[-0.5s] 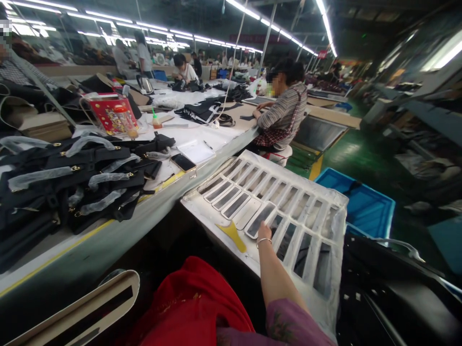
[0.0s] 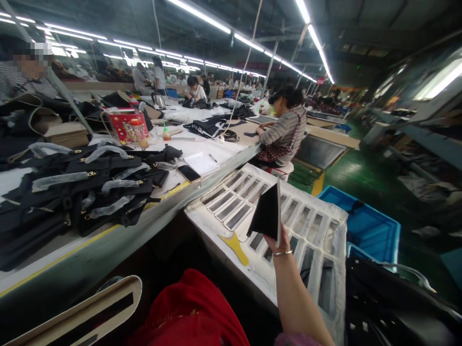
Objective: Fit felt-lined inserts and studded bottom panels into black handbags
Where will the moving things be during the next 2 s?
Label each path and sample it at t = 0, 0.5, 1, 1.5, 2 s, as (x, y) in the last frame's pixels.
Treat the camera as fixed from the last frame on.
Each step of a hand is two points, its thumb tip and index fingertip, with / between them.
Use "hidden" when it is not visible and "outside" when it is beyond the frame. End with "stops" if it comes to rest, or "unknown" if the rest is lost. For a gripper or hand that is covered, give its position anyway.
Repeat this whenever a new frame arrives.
white-edged gray felt insert with black lining: (269, 213) outside outside outside outside
right hand: (277, 217)/(269, 217) outside (19, 345)/outside (70, 301)/(45, 261) (76, 311)/(45, 283)

